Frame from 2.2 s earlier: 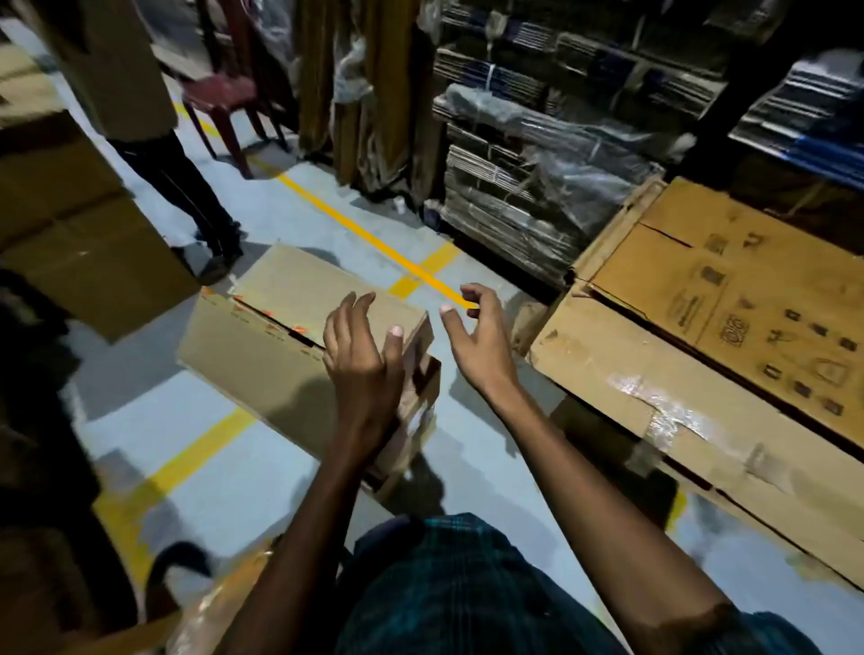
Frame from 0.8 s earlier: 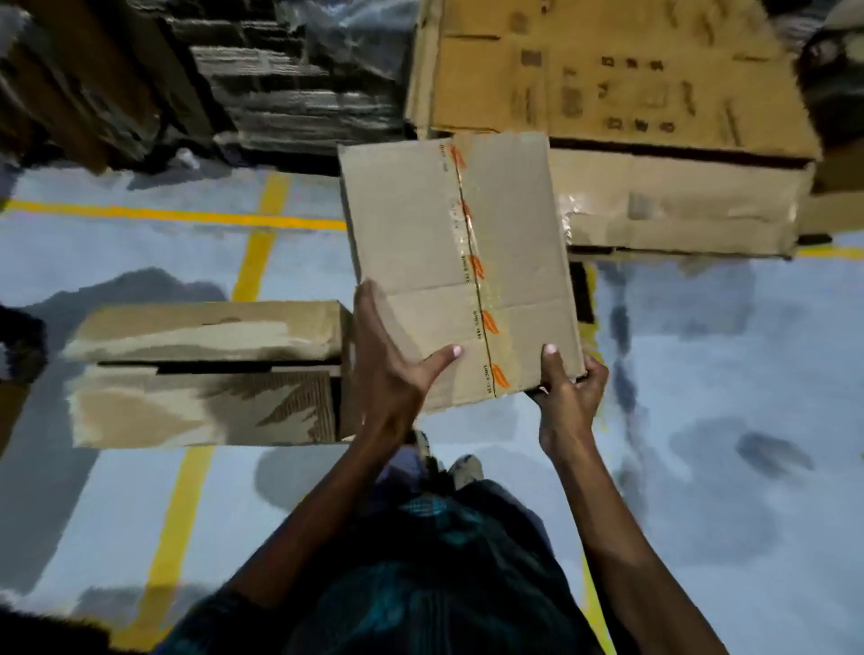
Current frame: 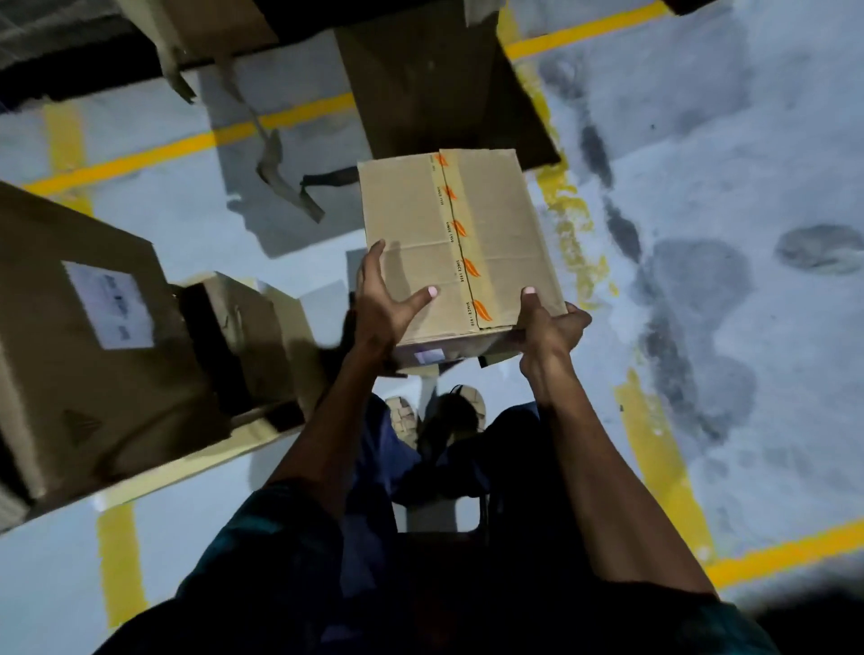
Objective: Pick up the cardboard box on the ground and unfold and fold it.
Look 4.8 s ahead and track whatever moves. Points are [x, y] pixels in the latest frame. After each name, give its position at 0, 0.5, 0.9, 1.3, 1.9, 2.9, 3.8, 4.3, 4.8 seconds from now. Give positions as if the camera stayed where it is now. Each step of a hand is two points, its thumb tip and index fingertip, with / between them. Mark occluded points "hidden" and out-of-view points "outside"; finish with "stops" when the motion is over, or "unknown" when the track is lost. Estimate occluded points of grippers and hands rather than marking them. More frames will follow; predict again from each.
small cardboard box with orange-printed tape: [456, 257] [438, 324] [423, 349] [434, 352] [432, 351] [425, 355] [427, 349] [438, 345] [435, 343]
left hand: [433, 291]/[380, 248] [428, 316]/[392, 285] [430, 341]/[396, 304] [441, 371]/[412, 328] [428, 383]/[438, 342] [381, 366]/[387, 345] [413, 365]/[382, 342] [427, 380]/[406, 345] [426, 382]/[405, 344]
right hand: [527, 285]/[556, 306] [500, 312]/[539, 319] [491, 337]/[517, 344] [451, 371]/[504, 377] [434, 395]/[492, 367] [421, 396]/[463, 360] [509, 361]/[516, 359] [523, 356]/[545, 327] [485, 331]/[521, 345]

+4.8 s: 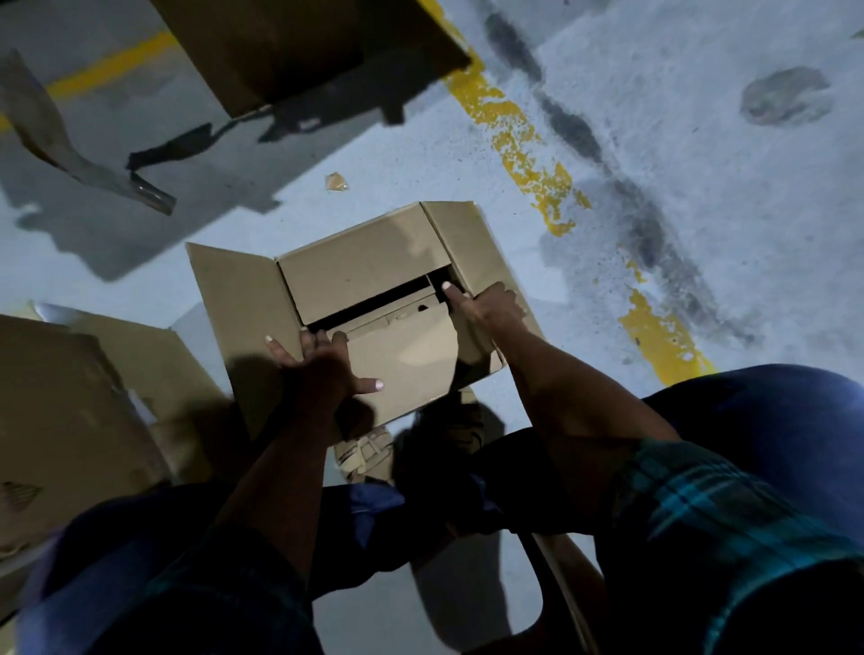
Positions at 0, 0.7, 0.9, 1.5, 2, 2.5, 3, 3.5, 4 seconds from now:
small cardboard box with orange-printed tape: [378, 321] [400, 302] [439, 285] [433, 166] [449, 113] [352, 188] [398, 290] [412, 264] [441, 276]
left hand: [384, 384]/[337, 341] [368, 379]/[353, 331] [321, 340]/[344, 308] [196, 309]/[215, 275] [280, 396]/[239, 316] [297, 328]/[298, 341] [277, 388]/[264, 368] [279, 373]/[268, 366] [282, 377]/[273, 360]
right hand: [445, 287]/[498, 295] [504, 304]/[514, 304] [514, 328]/[522, 330] [577, 208]/[580, 224] [689, 168]/[709, 192] [530, 292]/[533, 312] [457, 303]/[501, 333] [428, 294]/[476, 194] [558, 190]/[707, 14]

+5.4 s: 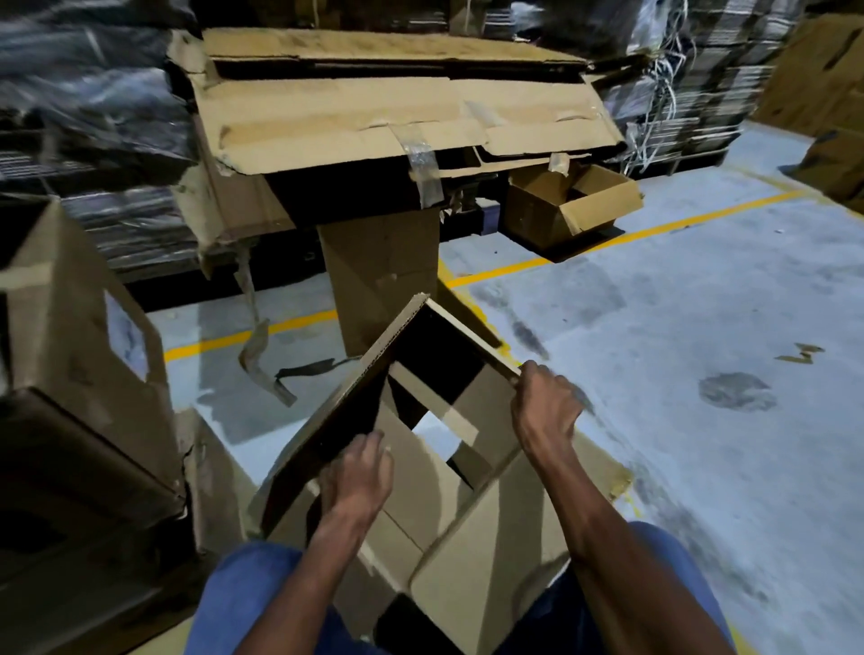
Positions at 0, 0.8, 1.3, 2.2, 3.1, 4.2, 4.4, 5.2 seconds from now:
small cardboard box with orange-printed tape: [432, 466] [411, 424] [441, 449] [476, 435] [462, 444] [478, 473] [475, 472] [420, 450]
left hand: [387, 439]/[378, 428] [374, 368]/[309, 325] [358, 361]/[342, 368] [397, 375]/[379, 381] [388, 377]/[379, 379] [395, 385]/[392, 384] [394, 384]/[393, 382] [331, 383]/[326, 379]
right hand: [525, 382]/[528, 382] [526, 363]/[529, 358] [514, 363]/[516, 350] [427, 426]/[430, 388] [392, 508]/[396, 457] [460, 423]/[484, 391] [443, 442]/[461, 412] [478, 435]/[531, 411]

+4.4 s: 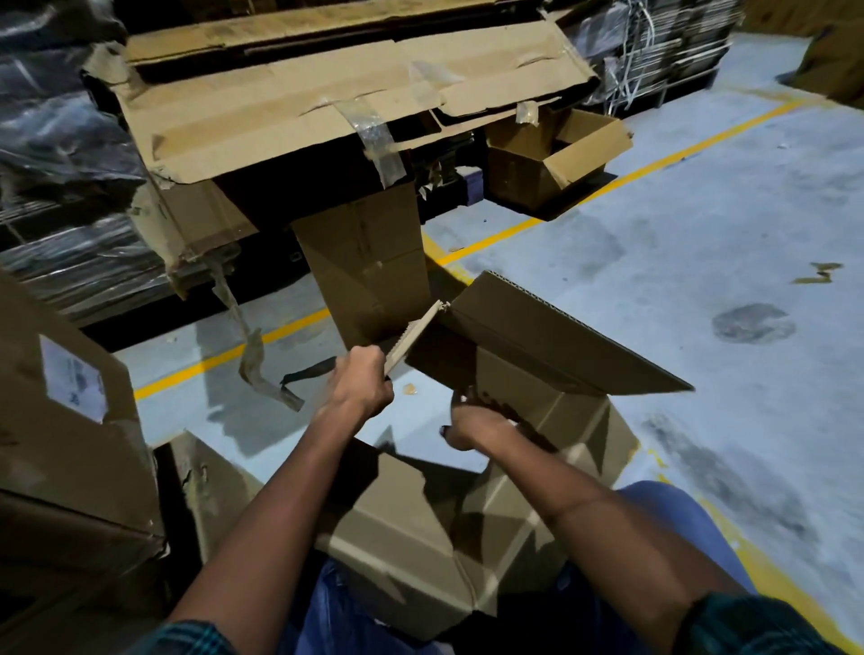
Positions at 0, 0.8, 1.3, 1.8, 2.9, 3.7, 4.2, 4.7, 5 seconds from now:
small cardboard box with orange-printed tape: [479, 452] [420, 438] [418, 433] [403, 432] [444, 454] [440, 443] [412, 393] [411, 396] [419, 370]
left hand: [381, 377]/[380, 375] [317, 385]/[312, 382] [329, 338]/[322, 368] [312, 374]/[288, 394] [370, 334]/[379, 371] [384, 351]/[384, 365] [333, 342]/[329, 344] [381, 328]/[382, 339] [388, 330]/[396, 368]
right hand: [444, 427]/[460, 392] [480, 414]/[531, 381] [483, 354]/[489, 354] [504, 362]/[514, 354] [431, 436]/[423, 378] [479, 372]/[487, 361] [418, 418]/[432, 332] [417, 384]/[408, 352] [447, 345]/[446, 334]

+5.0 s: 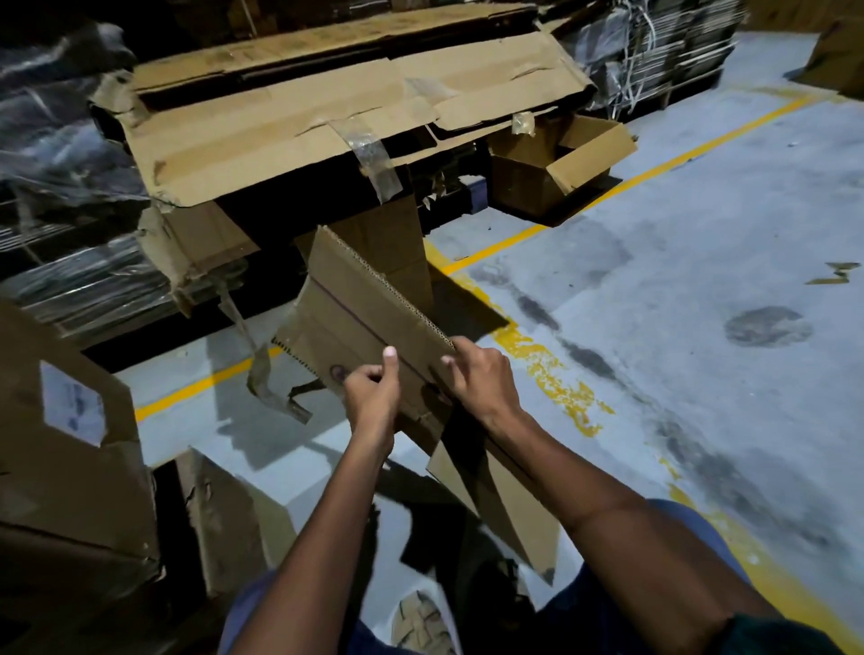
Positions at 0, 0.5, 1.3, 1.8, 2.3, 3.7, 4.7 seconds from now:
small cardboard box with orange-printed tape: [419, 385] [467, 391] [450, 393] [444, 399] [478, 404] [418, 4] [304, 12]
left hand: [387, 345]/[395, 383] [430, 387]/[431, 419] [462, 396]/[455, 363] [411, 413]/[435, 384] [450, 364]/[449, 353] outside outside
right hand: [447, 358]/[446, 347] [499, 340]/[509, 339] [487, 350]/[556, 335] [485, 403]/[497, 387] [503, 360]/[501, 348] outside outside

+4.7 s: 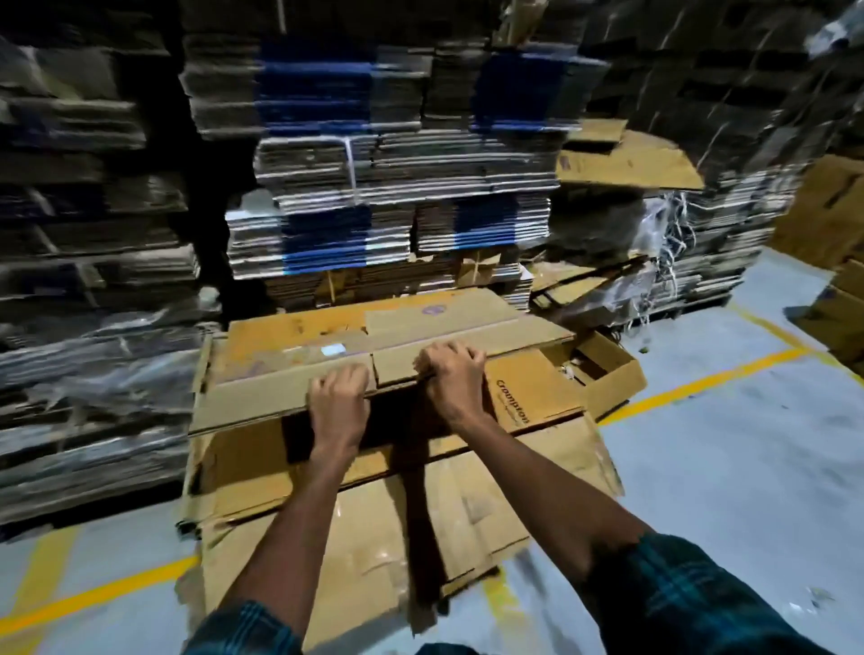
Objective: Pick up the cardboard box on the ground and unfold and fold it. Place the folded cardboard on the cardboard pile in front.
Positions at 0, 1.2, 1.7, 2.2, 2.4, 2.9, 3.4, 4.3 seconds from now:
small cardboard box with orange-printed tape: [385, 354] [382, 389] [377, 377] stops
left hand: [352, 417]/[365, 399] [378, 467]/[378, 451] [391, 647]/[377, 627] outside outside outside outside outside
right hand: [437, 388]/[424, 377] [427, 468]/[420, 450] [436, 589]/[417, 573] outside outside outside outside outside

